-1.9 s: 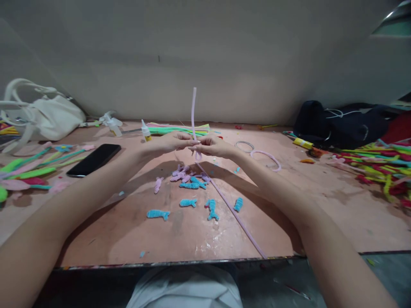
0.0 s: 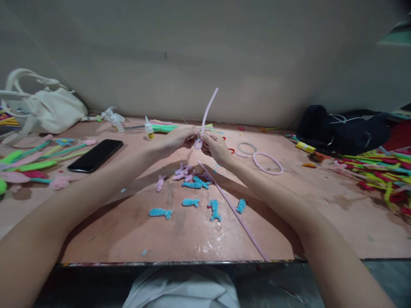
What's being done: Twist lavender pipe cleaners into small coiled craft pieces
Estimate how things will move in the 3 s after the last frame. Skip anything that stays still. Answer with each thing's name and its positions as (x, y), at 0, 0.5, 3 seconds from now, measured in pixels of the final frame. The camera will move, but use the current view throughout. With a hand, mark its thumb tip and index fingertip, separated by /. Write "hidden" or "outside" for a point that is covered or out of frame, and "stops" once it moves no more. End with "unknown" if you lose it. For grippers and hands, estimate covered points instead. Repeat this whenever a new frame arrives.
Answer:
partly coiled lavender pipe cleaner: (202, 128) (209, 127) (204, 120)
left hand: (201, 132)/(197, 140) (209, 131)/(205, 138) (207, 129)/(201, 138)
right hand: (269, 248)/(214, 174) (272, 235)/(220, 188) unknown

